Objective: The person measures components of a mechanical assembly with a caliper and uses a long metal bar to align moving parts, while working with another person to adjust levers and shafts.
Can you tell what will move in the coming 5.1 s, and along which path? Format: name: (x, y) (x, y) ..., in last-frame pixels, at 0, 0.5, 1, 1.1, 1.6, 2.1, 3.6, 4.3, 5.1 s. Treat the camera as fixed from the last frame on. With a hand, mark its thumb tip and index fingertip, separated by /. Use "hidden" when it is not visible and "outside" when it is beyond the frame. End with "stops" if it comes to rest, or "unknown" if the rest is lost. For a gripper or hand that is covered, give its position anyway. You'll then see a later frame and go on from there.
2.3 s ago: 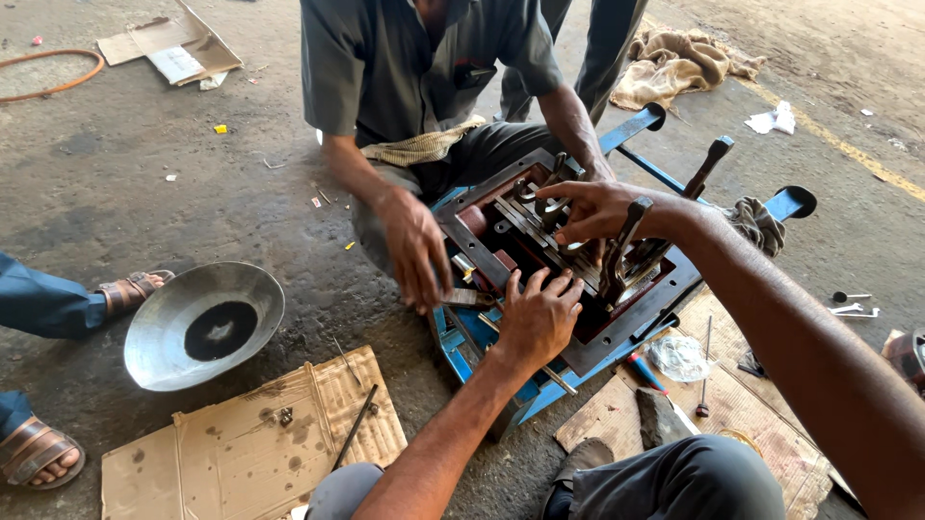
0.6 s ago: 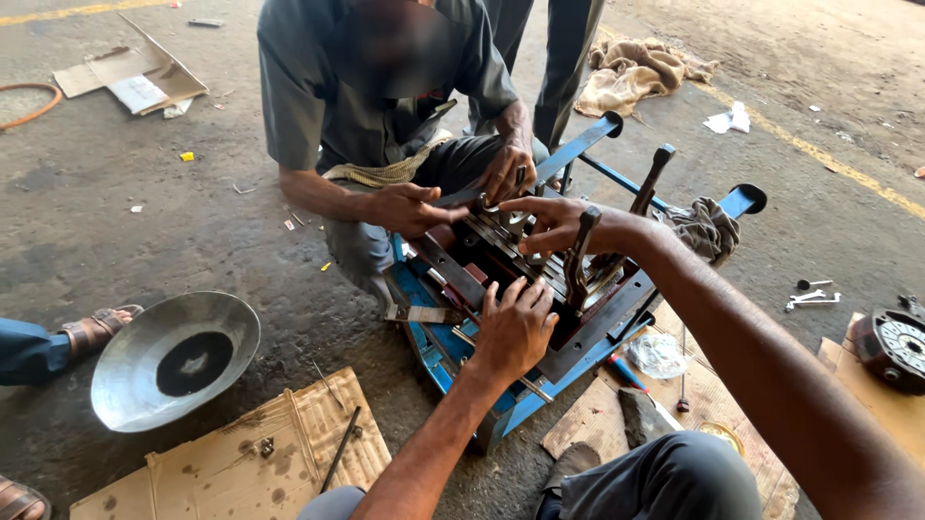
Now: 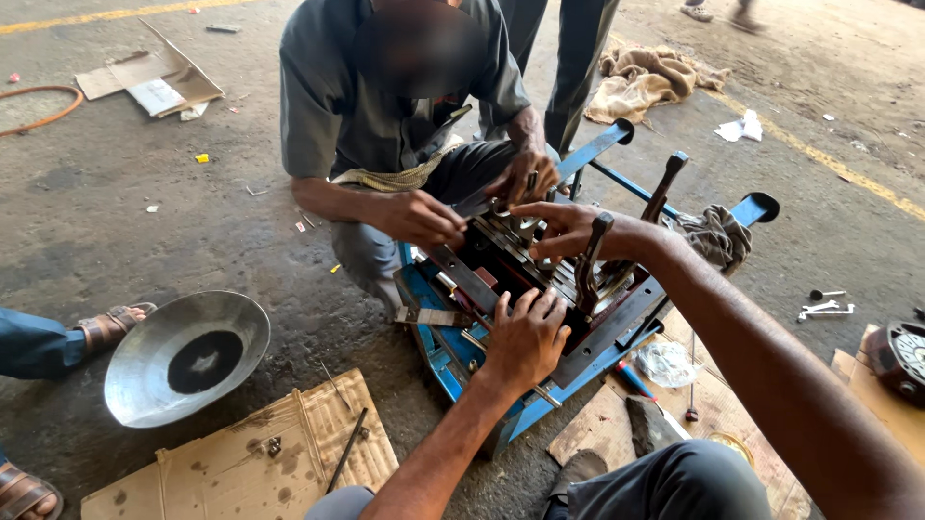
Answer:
left hand: (567, 332)/(562, 302) (582, 341)/(574, 318) (517, 285)/(520, 288) (495, 276)/(498, 282) (558, 325)/(544, 330) (558, 325)/(544, 333) (528, 295)/(528, 289) (524, 299)/(523, 292) (508, 278)/(507, 250)

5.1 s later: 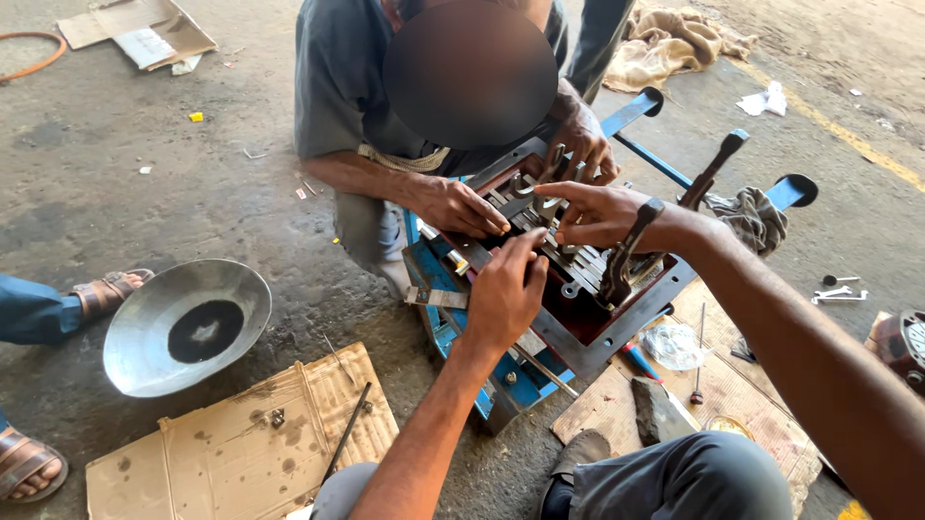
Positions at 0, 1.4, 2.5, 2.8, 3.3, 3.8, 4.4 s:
left hand: (543, 258)/(543, 227) (557, 265)/(535, 202) (550, 265)/(539, 213) (511, 254)/(513, 220) (483, 292)/(492, 280) (496, 356)/(483, 343) (492, 342)/(474, 339)
right hand: (559, 239)/(536, 186) (559, 230)/(543, 179) (744, 247)/(725, 238) (614, 367)/(592, 355) (507, 392)/(509, 376) (506, 390)/(509, 374) (508, 390)/(519, 379)

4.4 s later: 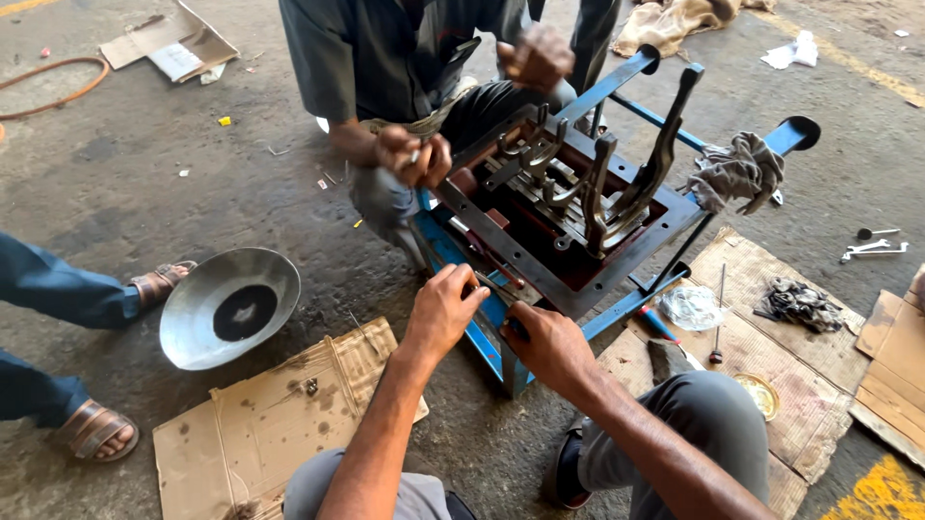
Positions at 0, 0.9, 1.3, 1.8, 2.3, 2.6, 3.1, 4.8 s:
grey cloth rag: (739, 172) (739, 172) (735, 146) (564, 403) (507, 458) outside outside hidden
left hand: (487, 290)/(471, 289) (456, 253)/(454, 245) (441, 237)/(445, 230) (543, 421)/(549, 370) outside/(586, 477) outside/(482, 446) (317, 413)/(318, 396) (319, 335)/(325, 311)
right hand: (504, 333)/(515, 324) (721, 190)/(731, 183) (774, 132)/(769, 133) (550, 454)/(549, 433) (472, 503)/(467, 444) outside/(482, 474) outside (437, 404)/(415, 410)

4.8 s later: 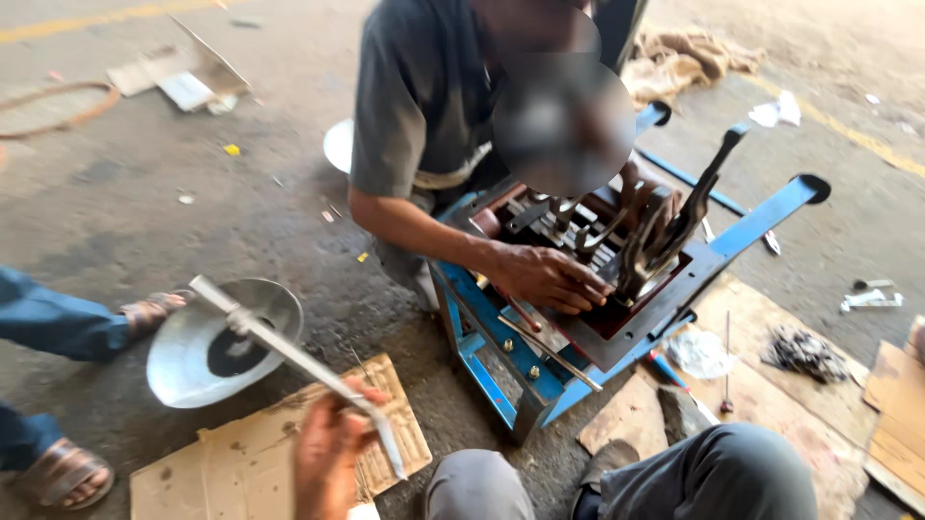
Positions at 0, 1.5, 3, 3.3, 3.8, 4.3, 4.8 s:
grey cloth rag: hidden (726, 408) (699, 381) (819, 333) (777, 345) (778, 350) (771, 342)
long bent metal bar: (301, 361) (621, 234) (695, 235) outside (739, 224) (722, 229) (708, 217)
left hand: (352, 422)/(355, 389) (533, 273)/(555, 254) (578, 293)/(585, 271) (581, 299)/(592, 281) (591, 292)/(599, 277) stops
right hand: (479, 503)/(449, 505) (714, 370)/(699, 351) (726, 349)/(706, 340) (879, 289)/(849, 291) (786, 285)/(769, 291) (785, 290)/(767, 296) (778, 284)/(761, 290)

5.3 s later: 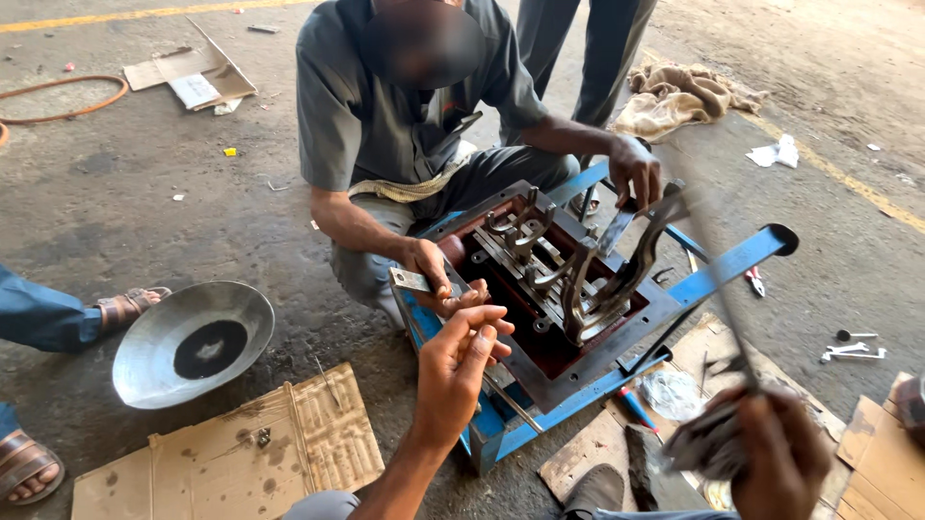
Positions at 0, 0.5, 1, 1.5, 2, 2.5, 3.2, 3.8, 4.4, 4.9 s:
grey cloth rag: (711, 438) (599, 497) (587, 504) (615, 493) (554, 442) (485, 383) (578, 461) (560, 459) (554, 458) (552, 456)
long bent metal bar: (718, 289) (537, 363) (508, 361) (486, 371) (476, 368) (428, 296) (455, 319) (464, 318) stops
left hand: (489, 328)/(503, 310) (486, 328)/(510, 310) (474, 326)/(495, 311) (452, 316)/(476, 310) (470, 326)/(495, 324) (488, 354)/(500, 347) (486, 332)/(501, 345) (473, 322)/(488, 323) stops
right hand: (750, 406)/(732, 399) (601, 451)/(608, 432) (566, 462)/(575, 435) (618, 460)/(626, 414) (455, 457)/(442, 421) (428, 308)/(425, 292) (544, 382)/(526, 396) (544, 383)/(527, 399) (537, 385)/(520, 394) (530, 393)/(519, 392)

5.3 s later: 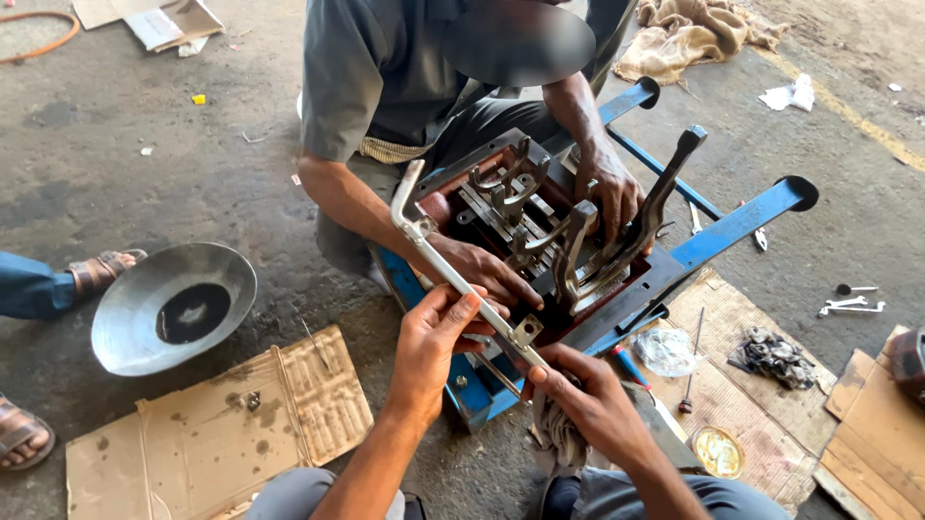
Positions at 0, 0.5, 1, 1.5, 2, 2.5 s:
grey cloth rag: (558, 430) (527, 403) (524, 387) (530, 403) hidden hidden
long bent metal bar: (462, 285) (447, 263) (450, 253) (449, 264) (447, 275) (449, 273)
left hand: (471, 294)/(484, 295) (457, 273)/(471, 271) (463, 262)/(476, 260) (460, 275)/(475, 276) stops
right hand: (533, 367)/(521, 369) (507, 352)/(504, 340) (509, 339)/(515, 336) (511, 355)/(518, 337) (506, 364)/(518, 337) (507, 368)/(518, 339)

